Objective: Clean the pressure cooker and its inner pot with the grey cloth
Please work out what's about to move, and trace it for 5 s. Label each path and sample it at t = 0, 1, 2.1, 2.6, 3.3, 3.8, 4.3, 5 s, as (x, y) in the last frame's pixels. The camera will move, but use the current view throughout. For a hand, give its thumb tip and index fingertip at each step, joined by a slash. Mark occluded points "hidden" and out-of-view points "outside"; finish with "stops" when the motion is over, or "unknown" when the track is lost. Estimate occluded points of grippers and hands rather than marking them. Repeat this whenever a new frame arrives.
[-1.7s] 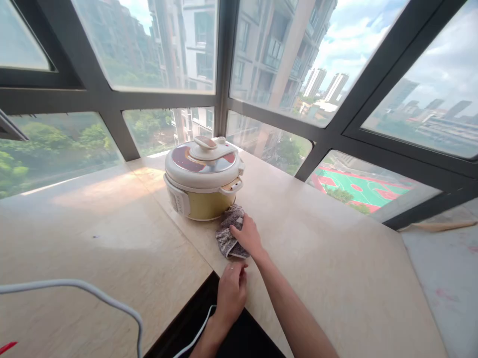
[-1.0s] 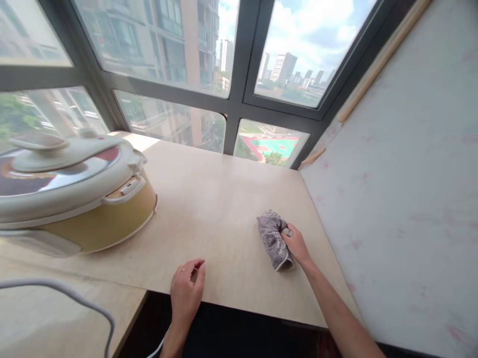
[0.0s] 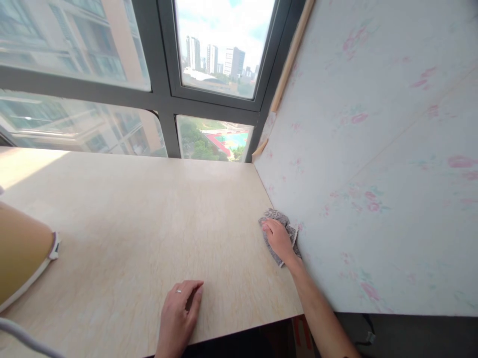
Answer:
grey patterned cloth: (279, 233) (257, 252) stops
yellow and white pressure cooker body: (21, 254) (21, 254) (21, 254) (21, 254) outside outside outside (185, 264)
white and maroon cooker lid: outside outside outside outside outside outside outside (152, 224)
left hand: (201, 289)/(202, 288) (197, 292)/(203, 294) outside unknown
right hand: (265, 225)/(258, 226) (223, 246)/(225, 246) (223, 253)/(225, 247) (203, 251)/(208, 246) outside/(15, 255) outside outside/(44, 269) (218, 208)/(221, 221)

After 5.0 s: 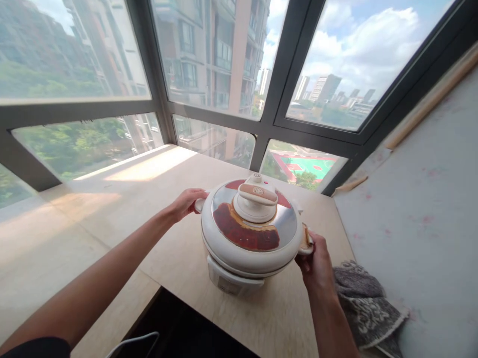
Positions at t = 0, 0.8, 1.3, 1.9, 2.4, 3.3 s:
yellow and white pressure cooker body: (250, 264) (245, 272) (242, 275) (241, 275) (241, 276) hidden
white and maroon cooker lid: (252, 219) (250, 225) stops
left hand: (211, 196)/(208, 200) (205, 204)/(201, 211) (207, 202)/(204, 209) (210, 200)/(208, 201) (207, 199)/(209, 200) unknown
right hand: (306, 230)/(304, 244) (311, 228)/(303, 238) (289, 201)/(291, 193) (230, 205)/(243, 195) (233, 206)/(243, 195) (234, 193)/(251, 188)

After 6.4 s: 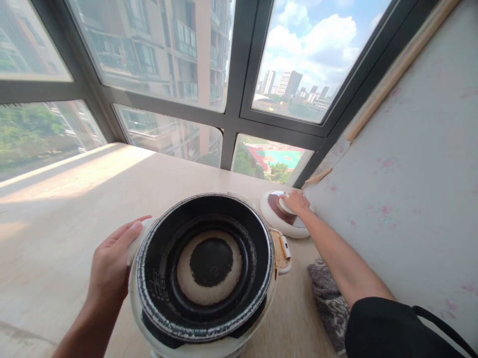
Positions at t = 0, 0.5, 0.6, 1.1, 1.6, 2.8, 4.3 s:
yellow and white pressure cooker body: (205, 293) (202, 284) (202, 284) (204, 290) (183, 284) (171, 286) (171, 286)
white and maroon cooker lid: (286, 212) (286, 210) (286, 210) (286, 210) (300, 213) stops
black-lined inner pot: (205, 266) (205, 266) (205, 266) (205, 266) (205, 266) hidden (343, 293)
left hand: (150, 225)/(152, 218) (148, 223)/(150, 218) (147, 223)/(150, 218) (146, 227)/(144, 217) (136, 216)/(132, 208) (49, 268)/(72, 241) (306, 321)/(288, 279)
right hand: (280, 195)/(292, 194) (281, 194)/(292, 193) (281, 193)/(291, 192) (279, 197)/(281, 195) (268, 232)/(258, 221) unknown

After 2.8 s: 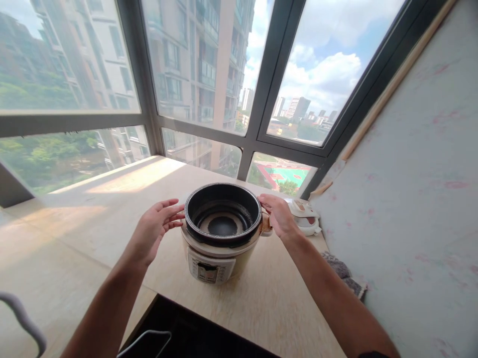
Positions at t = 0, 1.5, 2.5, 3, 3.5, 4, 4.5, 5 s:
grey patterned cloth: (344, 275) (344, 275) (344, 275) (344, 275) (330, 301) (316, 330) (281, 287) (190, 231)
black-lined inner pot: hidden (321, 243) (302, 239) stops
left hand: (182, 206)/(179, 201) (302, 254)/(292, 239) (290, 249)/(284, 239) (289, 252)/(287, 244) (295, 284)/(293, 279) (302, 315)/(292, 295) (309, 321)/(275, 257) (199, 213)/(186, 194)

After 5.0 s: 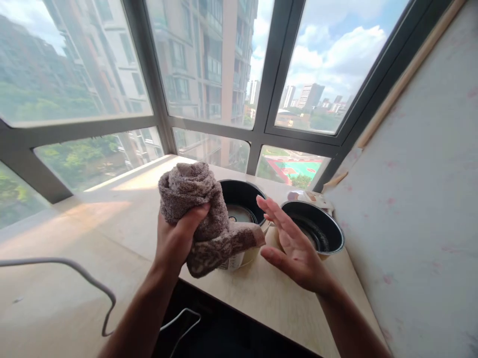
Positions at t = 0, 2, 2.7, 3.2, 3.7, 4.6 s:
grey patterned cloth: (200, 215) hidden (233, 204) (234, 210) (233, 215) hidden
right hand: (263, 251)/(269, 201) (266, 198)/(265, 197) stops

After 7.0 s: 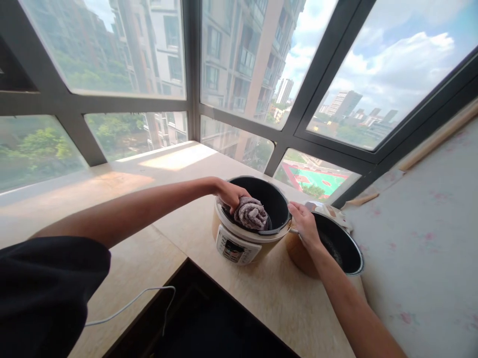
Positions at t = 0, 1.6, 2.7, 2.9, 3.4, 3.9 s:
grey patterned cloth: (251, 213) (260, 204) (265, 220) (264, 221) (247, 210) (259, 218)
left hand: (233, 215)/(251, 216) (259, 191)/(255, 189) (276, 217)/(276, 209) (272, 221)/(277, 217) (234, 205)/(247, 209) (249, 216)/(262, 217)
right hand: (289, 203)/(287, 203) (292, 208)/(289, 206) (294, 210)/(289, 206) stops

